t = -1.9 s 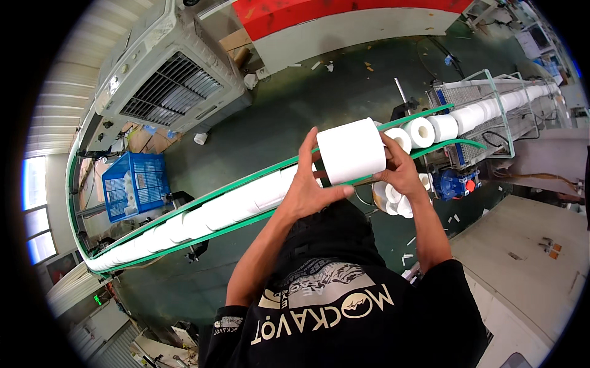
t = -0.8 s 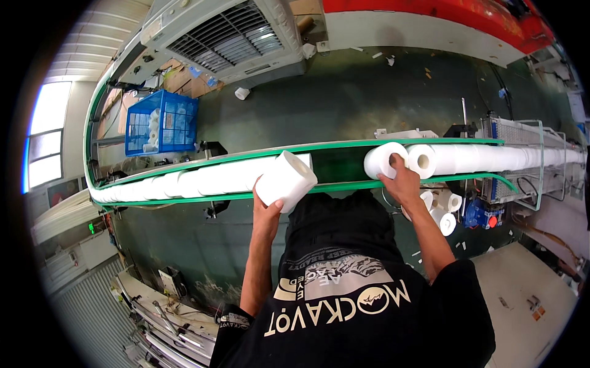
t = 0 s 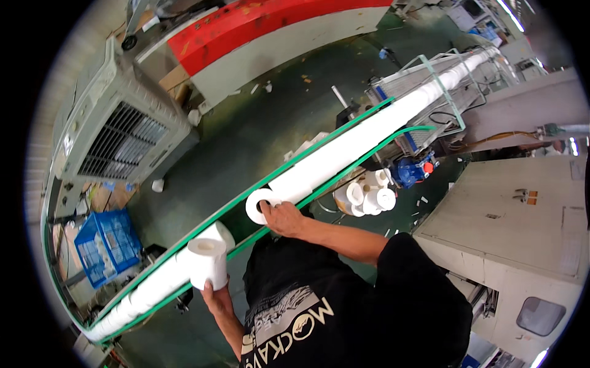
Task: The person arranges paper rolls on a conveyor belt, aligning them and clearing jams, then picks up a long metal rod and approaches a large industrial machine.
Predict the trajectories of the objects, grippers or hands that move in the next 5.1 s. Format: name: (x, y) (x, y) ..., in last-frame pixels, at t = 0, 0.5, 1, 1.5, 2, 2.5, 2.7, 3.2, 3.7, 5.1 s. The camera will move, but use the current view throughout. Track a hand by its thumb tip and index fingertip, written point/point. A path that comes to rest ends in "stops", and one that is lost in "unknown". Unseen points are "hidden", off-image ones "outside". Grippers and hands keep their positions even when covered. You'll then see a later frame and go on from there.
white paper roll: (207, 263) (202, 265) (240, 254) (260, 237) (253, 241) (247, 239) (242, 244) (255, 236) (255, 236) (273, 235)
white paper roll: (263, 205) (250, 232) hidden hidden hidden hidden hidden hidden hidden hidden
left hand: (206, 283)/(200, 266) (200, 286)/(197, 268) (243, 279)/(222, 248) (259, 278)/(218, 231) (270, 273)/(218, 232) (243, 263)/(212, 227) (239, 266)/(213, 232) (257, 262)/(219, 224) (259, 263)/(222, 226) (282, 260)/(239, 229)
right hand: (269, 222)/(266, 204) (245, 219)/(254, 211) (265, 253)/(255, 225) (288, 254)/(273, 201) (286, 250)/(265, 199) (282, 255)/(262, 201) (270, 251)/(250, 205) (275, 235)/(260, 205) (273, 235)/(258, 207) (296, 227)/(278, 200)

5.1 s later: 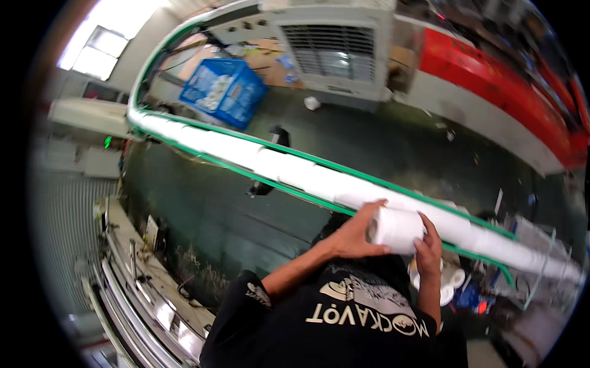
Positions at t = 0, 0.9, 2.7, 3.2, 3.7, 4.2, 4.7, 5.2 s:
white paper roll: (398, 230) (371, 226) (418, 247) (420, 250) (419, 254) (419, 253) (416, 249) (418, 247)
left hand: (386, 251)/(385, 201) (369, 246)/(340, 208) (407, 265)/(407, 214) (409, 267)/(409, 218) (407, 270)/(407, 222) (407, 268)/(408, 222) (403, 264)/(405, 218) (410, 263)/(407, 215)
right hand: (417, 243)/(421, 215) (390, 215)/(379, 197) (427, 257)/(436, 231) (430, 261)/(439, 234) (429, 264)/(438, 238) (430, 262)/(438, 236) (426, 259)/(435, 232) (427, 256)/(436, 230)

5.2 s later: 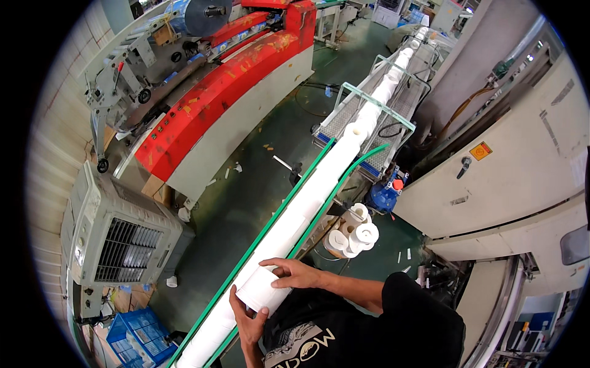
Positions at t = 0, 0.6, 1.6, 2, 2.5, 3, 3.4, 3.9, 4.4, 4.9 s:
white paper roll: (263, 292) (264, 291) (261, 300) (265, 301) (261, 311) (260, 310) (260, 307) (262, 305) (263, 304) (272, 303)
white paper roll: (356, 133) (356, 133) (323, 174) (314, 186) (327, 174) (315, 191) hidden hidden hidden hidden
left hand: (267, 309)/(234, 286) (266, 309)/(234, 287) (249, 316)/(240, 298) (252, 318)/(246, 301) (248, 329)/(243, 314) (245, 326)/(244, 311) (245, 322)/(243, 307) (247, 320)/(244, 305) (250, 318)/(244, 303) (260, 318)/(254, 304)
right hand: (275, 286)/(260, 265) (275, 287)/(260, 266) (335, 188)/(323, 173) (324, 201)/(313, 179) (326, 174)/(331, 155) (324, 189)/(323, 187) (339, 200)/(338, 193) (340, 199)/(341, 191) (356, 169)/(358, 155) (355, 160)/(346, 145)

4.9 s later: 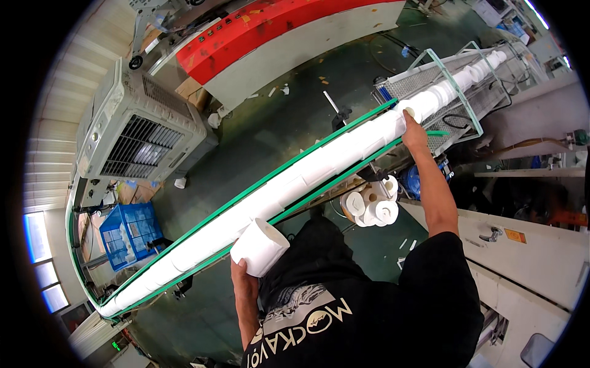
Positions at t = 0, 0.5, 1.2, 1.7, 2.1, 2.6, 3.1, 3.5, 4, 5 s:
white paper roll: (260, 247) (267, 246) (269, 252) (274, 242) (281, 236) (275, 244) (274, 245) (273, 240) (273, 233) (271, 238)
white paper roll: (408, 111) (396, 119) (389, 123) (368, 140) hidden hidden hidden hidden hidden hidden
white paper roll: hidden hidden hidden hidden hidden (448, 95) (448, 95) (448, 95) (448, 95) (415, 106)
left hand: (240, 260)/(242, 241) (250, 261)/(247, 240) (252, 262)/(251, 242) (255, 256)/(255, 235) (263, 247)/(260, 226) (258, 257)/(256, 237) (255, 258)/(255, 239) (253, 253)/(255, 236) (250, 245)/(256, 229) (253, 250)/(252, 231)
right hand: (409, 132)/(407, 112) (399, 136)/(396, 119) (401, 116)/(404, 119) (381, 143)/(380, 138) (363, 170)/(366, 155) (376, 153)/(367, 129) (346, 159)/(326, 143) (331, 172)/(311, 155) (328, 176)/(306, 159) (418, 125)/(417, 106)

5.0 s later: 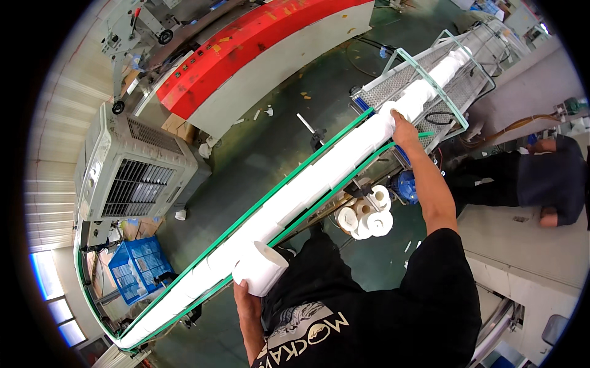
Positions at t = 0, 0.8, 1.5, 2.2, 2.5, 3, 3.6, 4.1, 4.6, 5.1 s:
white paper roll: (260, 269) (260, 271) (270, 260) (258, 264) (257, 259) (284, 241) (267, 243) (268, 238) (270, 235) (263, 239)
white paper roll: (390, 114) (386, 129) (362, 141) hidden hidden hidden hidden hidden hidden hidden
left hand: (243, 282)/(242, 263) (243, 284)/(243, 267) (251, 274)/(253, 254) (235, 282)/(240, 260) (234, 276)/(238, 256) (255, 258)/(253, 240) (244, 262)/(247, 241) (246, 255)/(250, 235) (249, 254)/(253, 234) (245, 253)/(248, 236)
right hand: (399, 131)/(395, 111) (391, 119)/(394, 118) (306, 238)/(302, 232) (302, 254)/(301, 246) (299, 245)/(298, 237) (319, 225)/(317, 218) (309, 226)/(307, 220) (318, 224)/(316, 219) (319, 218)/(317, 213) (356, 174)/(360, 164)

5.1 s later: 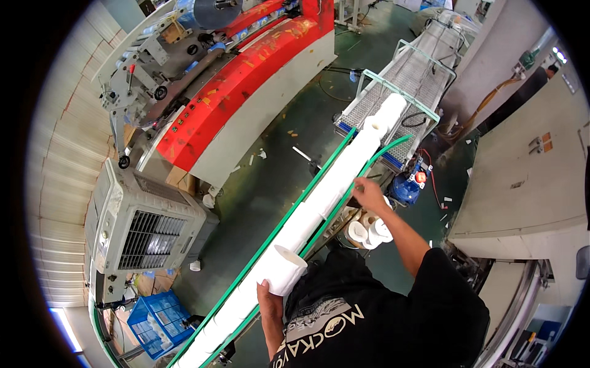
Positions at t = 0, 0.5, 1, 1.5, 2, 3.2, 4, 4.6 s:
white paper roll: (279, 270) (281, 274) (289, 287) (295, 285) (303, 275) (317, 206) hidden hidden
white paper roll: (375, 126) (369, 131) (369, 134) (351, 163) (337, 181) hidden hidden hidden
white paper roll: (385, 114) (385, 114) (385, 114) (385, 114) (385, 114) (354, 159) (314, 216) hidden
white paper roll: (395, 103) (395, 103) (395, 103) (395, 103) (395, 103) (395, 103) (352, 163) (315, 211)
left hand: (264, 282)/(264, 268) (266, 285)/(265, 272) (275, 297)/(274, 285) (282, 294)/(280, 281) (291, 282)/(285, 270) (300, 299)/(300, 298) (319, 328)/(319, 328) (332, 338)/(335, 336)
right hand: (351, 192)/(353, 183) (379, 151)/(375, 136) (379, 147)/(375, 132) (355, 153)/(358, 154) (335, 230)/(325, 219) (364, 155)/(362, 148) (365, 143)/(364, 146) (348, 255)/(350, 255)

